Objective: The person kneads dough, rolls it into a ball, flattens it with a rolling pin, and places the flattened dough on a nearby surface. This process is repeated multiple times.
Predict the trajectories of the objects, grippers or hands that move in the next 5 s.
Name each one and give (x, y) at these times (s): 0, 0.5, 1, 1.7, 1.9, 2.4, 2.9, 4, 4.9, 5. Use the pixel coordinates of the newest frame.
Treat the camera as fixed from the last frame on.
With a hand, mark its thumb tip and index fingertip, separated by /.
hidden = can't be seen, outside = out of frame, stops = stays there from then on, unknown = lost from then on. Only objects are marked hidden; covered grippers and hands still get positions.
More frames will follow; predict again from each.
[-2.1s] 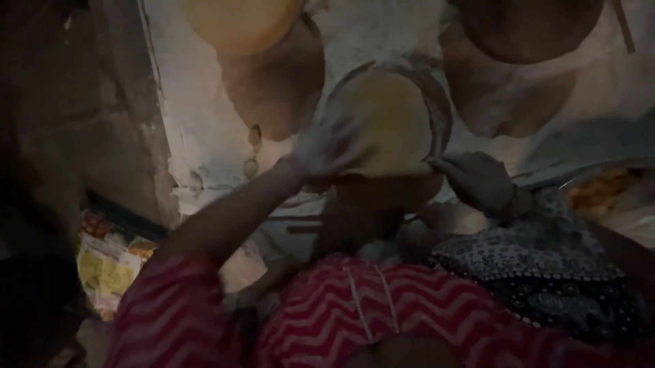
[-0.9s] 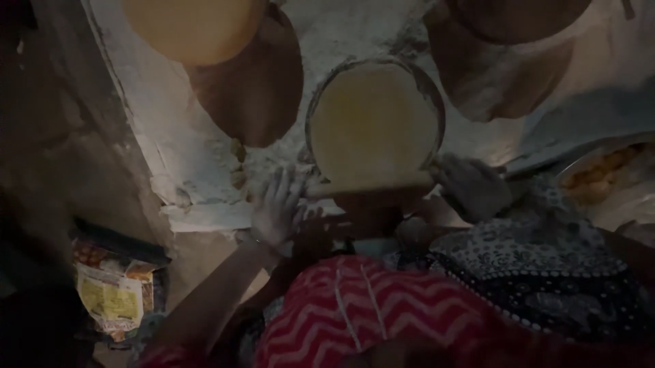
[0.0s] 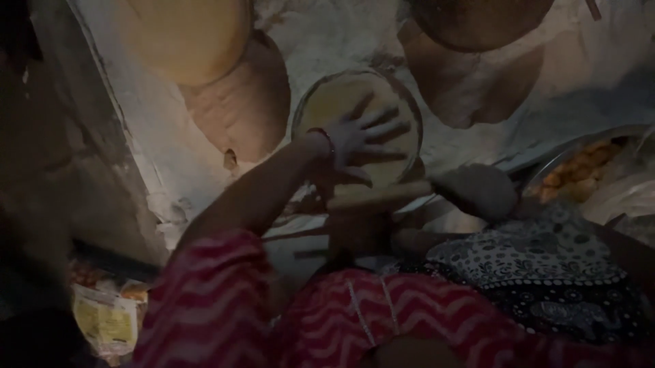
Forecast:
wooden rolling pin: (379, 195) (377, 174) (375, 172) (394, 191) (373, 152) (383, 161) (379, 182) hidden hidden hidden
yellow rolled flatbread: (358, 131) (377, 137) (377, 137) (367, 129) (373, 124) (373, 124) (373, 124) (360, 114) (363, 125) (337, 128)
left hand: (370, 179)/(404, 149) (326, 177)/(309, 133) (302, 194)/(294, 157) (399, 150)/(383, 109) (316, 139)/(295, 92) (313, 170)/(289, 133) (317, 168)/(300, 138) (365, 93)/(369, 68) (294, 117)/(296, 95) (307, 128)/(310, 112)
right hand: (441, 194)/(426, 177) (443, 178)/(435, 159) (442, 168)/(426, 139) (446, 190)/(436, 176) (448, 143)/(453, 124) (446, 147)/(435, 107) (454, 185)/(431, 163) (403, 116)/(391, 84) (393, 110)/(365, 87) (385, 113)/(368, 90)

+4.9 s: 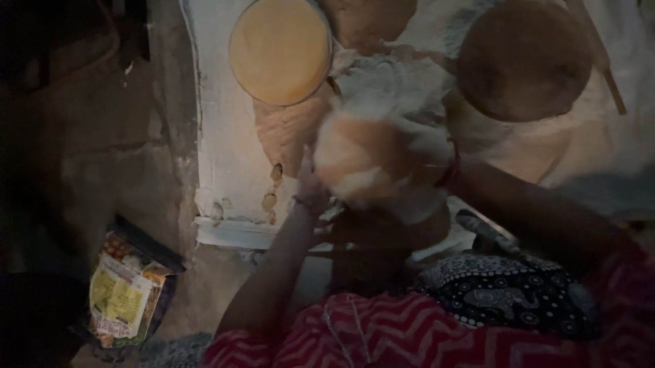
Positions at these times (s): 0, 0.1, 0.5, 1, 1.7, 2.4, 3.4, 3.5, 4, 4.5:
yellow rolled flatbread: (377, 158) (356, 159) (279, 117) (267, 36) (286, 72) stops
left hand: (322, 145)/(328, 130) (331, 157)/(336, 146) (296, 102)/(276, 78) (300, 39)/(272, 5) (263, 135)/(243, 127) (294, 190)/(294, 183) (336, 160)/(335, 155) (360, 155)/(359, 148) (348, 170)/(345, 160) (311, 169)/(307, 157)
right hand: (404, 152)/(384, 131) (397, 154)/(386, 133) (442, 151)/(431, 149) (442, 155)/(431, 156) (421, 169)/(409, 145) (411, 152)/(406, 138) (410, 152)/(391, 132) (392, 158)/(374, 135) (304, 172)/(287, 140) (325, 163)/(315, 132)

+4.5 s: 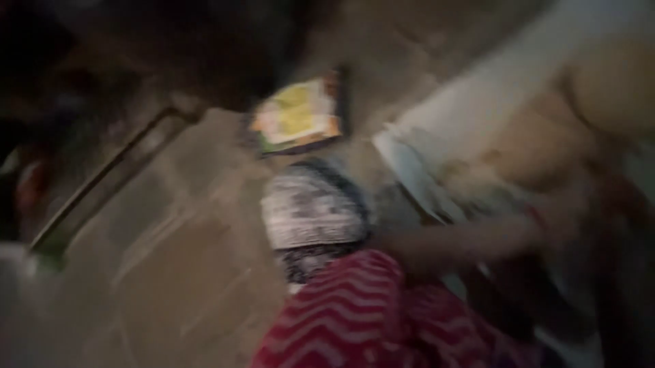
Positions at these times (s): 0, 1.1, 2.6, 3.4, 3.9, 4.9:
flour-dusted dough piece: hidden (548, 161) outside outside outside outside
left hand: (529, 187)/(535, 173) (532, 173)/(533, 169) (634, 256)/outside (646, 255)/outside (620, 220)/(654, 240) (548, 225)/(558, 200)
right hand: (603, 209)/(629, 173) (642, 255)/outside (607, 277)/(653, 241) (624, 241)/outside (599, 249)/(612, 228) outside

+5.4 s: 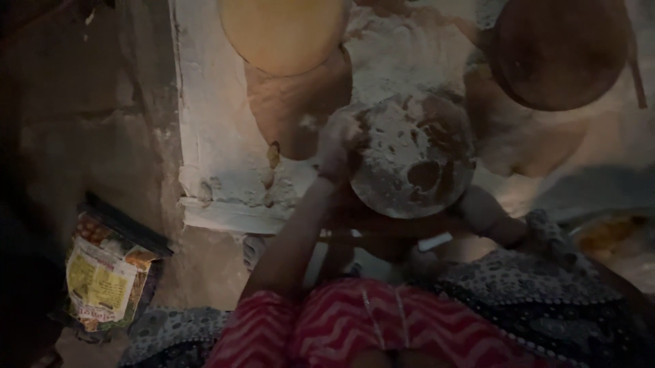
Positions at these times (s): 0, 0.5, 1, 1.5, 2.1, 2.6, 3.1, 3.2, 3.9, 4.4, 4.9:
wooden rolling pin: (397, 226) (416, 225) (409, 139) (401, 145) (407, 164) (404, 187) (404, 196) (398, 162) (410, 144) (400, 192) hidden
flour-dusted dough piece: (350, 129) (457, 169) (463, 133) (463, 133) (463, 133) (463, 133) (463, 133) (463, 133) (463, 133) (417, 142) (432, 182)
left hand: (362, 138)/(359, 119) (434, 184)/(442, 142) (349, 118)/(339, 65) (334, 126)/(320, 82) (331, 152)/(325, 111) (332, 178)/(311, 138) (329, 171)/(322, 135) (318, 138)/(304, 102) (332, 133)/(317, 95) (394, 107)/(389, 86) (374, 191)/(396, 186)
right hand: (443, 219)/(438, 207) (456, 226)/(455, 214) (471, 132)/(482, 89) (462, 134)/(469, 88) (458, 144)/(461, 98) (456, 162)/(451, 126) (462, 156)/(457, 121) (458, 128)/(459, 93) (471, 128)/(475, 97) (456, 197)/(453, 183) (441, 234)/(440, 220)

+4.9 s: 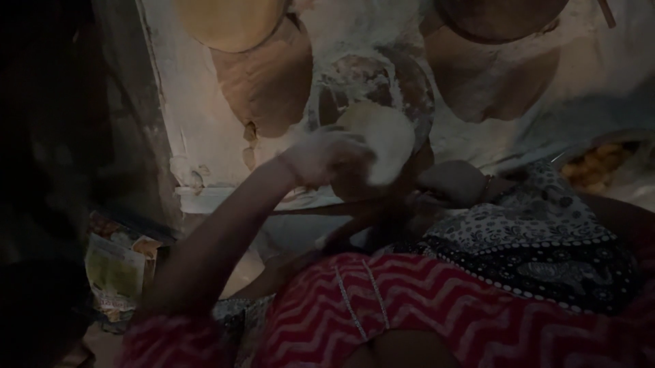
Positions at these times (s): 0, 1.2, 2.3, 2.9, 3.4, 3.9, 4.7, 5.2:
wooden rolling pin: hidden (366, 104) (378, 179) (367, 103) (373, 106) (379, 162) (374, 101) (369, 94)
flour-dusted dough piece: (379, 141) (364, 132) (357, 111) (367, 118) (367, 118) (366, 114) (376, 123) (376, 123)
left hand: (345, 166)/(367, 158) (302, 74)/(283, 29) (377, 153)/(397, 123) (302, 71)/(280, 29) (298, 95)/(274, 53) (347, 153)/(347, 120) (310, 80)/(292, 32) (296, 73)/(272, 33)
right hand: (424, 201)/(422, 188) (433, 79)/(435, 35) (439, 173)/(433, 164) (440, 82)/(440, 36) (436, 89)/(431, 46) (443, 166)/(426, 150) (441, 84)/(435, 41) (440, 157)/(430, 130)

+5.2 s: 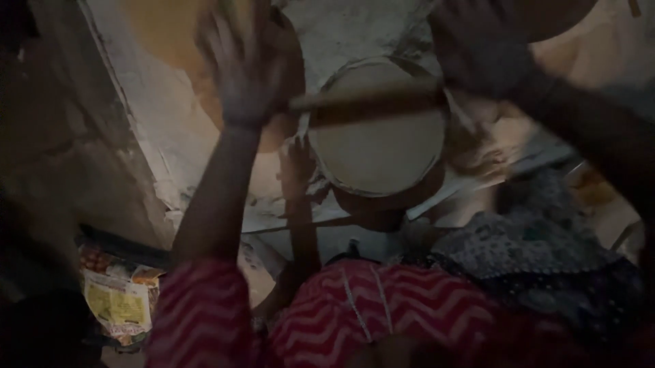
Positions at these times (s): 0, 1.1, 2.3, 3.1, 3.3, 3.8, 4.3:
wooden rolling pin: (372, 97) (383, 160) (388, 180) (374, 67) (384, 160) (402, 192) (375, 96)
flour-dusted dough piece: (377, 129) (377, 129) (384, 133) (391, 137) (391, 137) (379, 112) (380, 129)
left hand: (287, 72)/(255, 27) (315, 147)/(298, 101) (369, 158)/(372, 115) (267, 29)/outside (305, 146)/(289, 106) (415, 139)/(422, 90) (292, 58)/(253, 6)
right hand: (452, 166)/(442, 137) (459, 156)/(454, 123) (464, 181)/(450, 167) unknown

